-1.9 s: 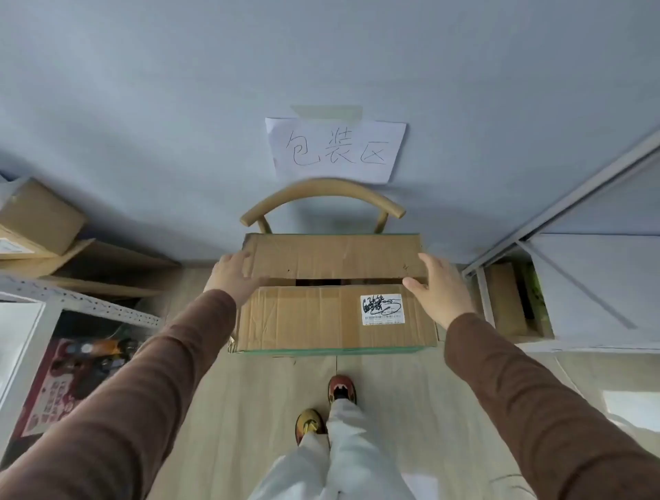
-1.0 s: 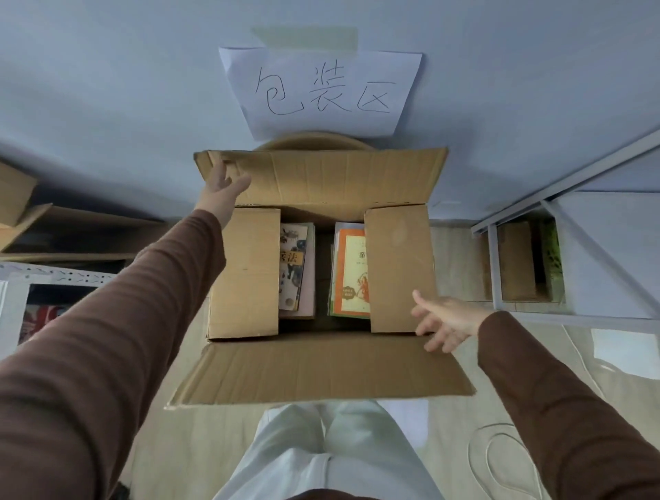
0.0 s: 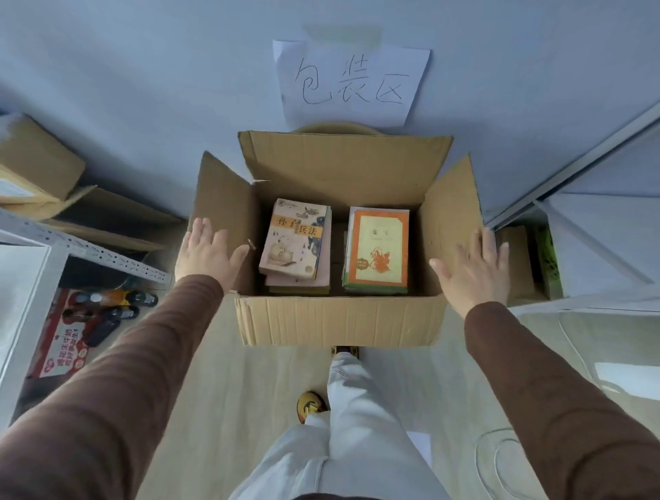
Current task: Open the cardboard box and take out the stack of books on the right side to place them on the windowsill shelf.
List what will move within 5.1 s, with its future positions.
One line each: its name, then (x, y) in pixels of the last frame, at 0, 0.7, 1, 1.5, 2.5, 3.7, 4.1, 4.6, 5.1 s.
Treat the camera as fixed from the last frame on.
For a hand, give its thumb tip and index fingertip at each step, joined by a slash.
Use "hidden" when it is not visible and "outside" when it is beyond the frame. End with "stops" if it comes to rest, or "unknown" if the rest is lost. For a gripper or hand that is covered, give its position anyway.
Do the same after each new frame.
left hand: (242, 243)/(222, 232) (360, 254)/(339, 250) (366, 254)/(347, 255) (368, 254)/(341, 257) unknown
right hand: (435, 256)/(460, 248) (400, 253)/(415, 255) (395, 253)/(401, 258) (393, 246)/(400, 250) unknown

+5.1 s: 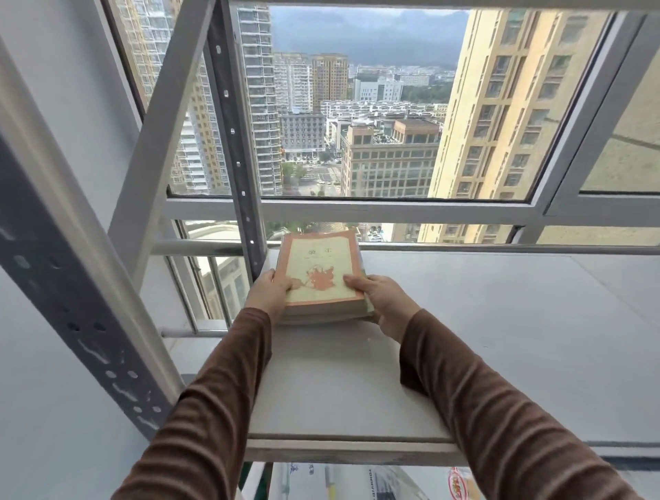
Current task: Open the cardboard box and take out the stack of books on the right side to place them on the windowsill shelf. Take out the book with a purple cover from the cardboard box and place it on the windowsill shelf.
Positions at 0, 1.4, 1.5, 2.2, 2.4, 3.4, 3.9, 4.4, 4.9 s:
left hand: (297, 283)/(294, 279) outside outside unknown
right hand: (341, 279)/(341, 285) outside unknown

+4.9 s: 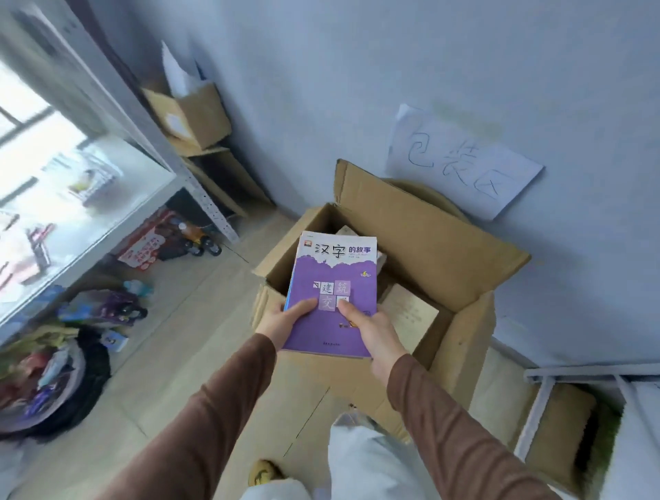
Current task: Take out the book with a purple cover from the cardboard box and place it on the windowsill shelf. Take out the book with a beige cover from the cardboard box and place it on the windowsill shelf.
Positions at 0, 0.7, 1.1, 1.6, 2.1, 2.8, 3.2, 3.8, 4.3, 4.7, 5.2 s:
book stack with purple cover: (332, 295) outside outside outside outside outside outside outside outside stops
left hand: (319, 301)/(311, 302) outside outside unknown
right hand: (336, 304)/(341, 298) outside outside unknown

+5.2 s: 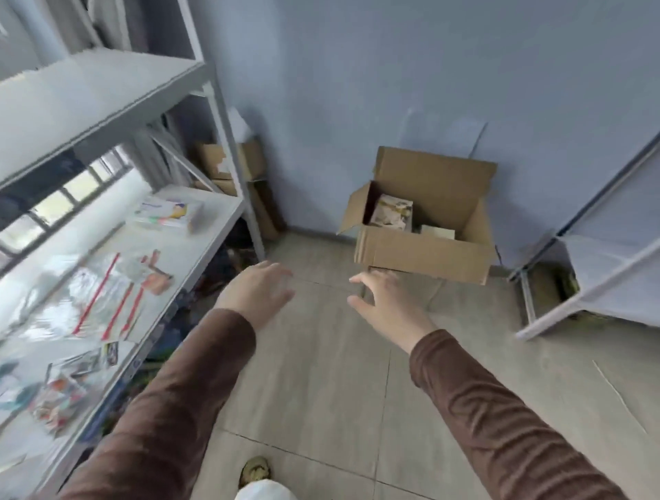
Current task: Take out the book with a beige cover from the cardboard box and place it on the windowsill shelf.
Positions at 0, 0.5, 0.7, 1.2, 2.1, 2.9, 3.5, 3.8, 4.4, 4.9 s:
book stack with beige cover: (437, 233) (437, 233) (437, 233) (437, 233) (436, 248) (420, 190) (257, 263) (112, 309) outside outside
left hand: (291, 291)/(289, 274) (414, 241)/(411, 236) (432, 217)/(428, 214) (446, 217)/(437, 214) (432, 243)/(415, 252) (418, 176)/(406, 186) (256, 248)/(239, 265) (70, 302)/(56, 326) outside outside
right hand: (352, 294)/(353, 281) (458, 248)/(458, 244) (467, 229)/(468, 226) (471, 219)/(470, 218) (443, 240)/(447, 255) (438, 179)/(439, 184) (298, 240)/(294, 241) (141, 280)/(149, 274) outside outside

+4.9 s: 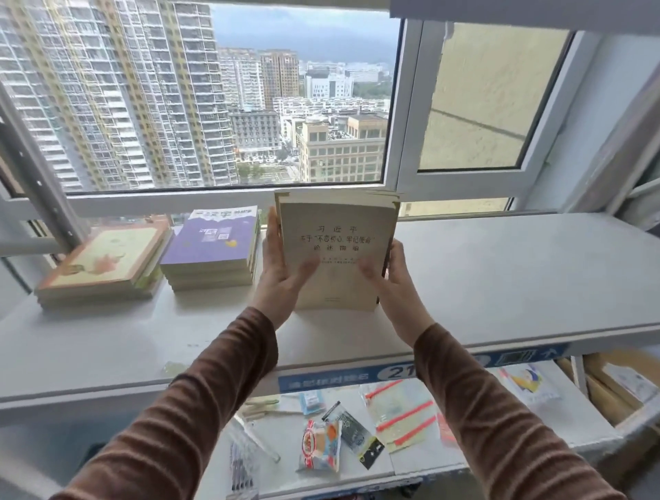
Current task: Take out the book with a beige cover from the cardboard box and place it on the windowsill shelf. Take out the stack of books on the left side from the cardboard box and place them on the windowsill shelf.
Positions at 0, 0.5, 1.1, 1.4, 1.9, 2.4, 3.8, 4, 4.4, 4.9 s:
book stack with beige cover: (336, 250) (354, 248) (329, 233) (316, 240) (329, 246) stops
left hand: (315, 256)/(275, 211) (332, 261)/(294, 213) (313, 242)/(306, 238) (295, 248)/(293, 246) (312, 247)/(298, 224) (600, 430)/(612, 416) outside outside outside outside
right hand: (361, 260)/(370, 245) (364, 250)/(396, 221) (353, 244)/(355, 249) (329, 243)/(330, 250) (378, 261)/(382, 257) outside outside outside outside outside

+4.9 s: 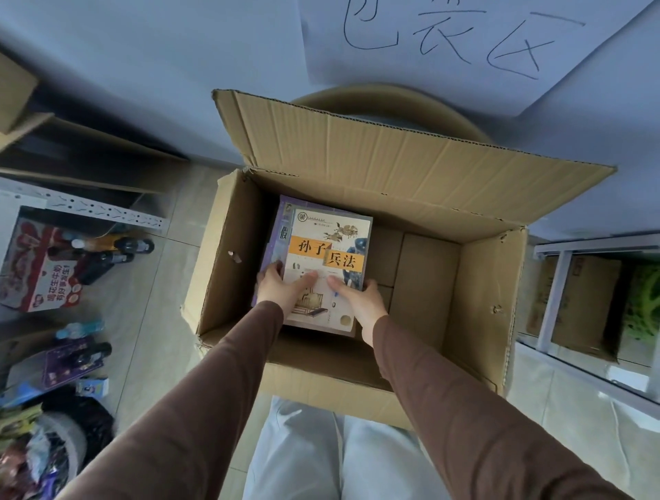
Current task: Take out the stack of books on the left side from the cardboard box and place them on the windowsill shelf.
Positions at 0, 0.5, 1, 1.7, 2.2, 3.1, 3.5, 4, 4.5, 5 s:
book stack with illustrated Art of War cover: (325, 270) (337, 289) (52, 338) hidden hidden hidden hidden hidden hidden hidden
left hand: (316, 273)/(285, 266) (324, 279)/(316, 289) outside unknown
right hand: (326, 279)/(352, 280) (349, 292)/(352, 294) outside/(41, 364) unknown

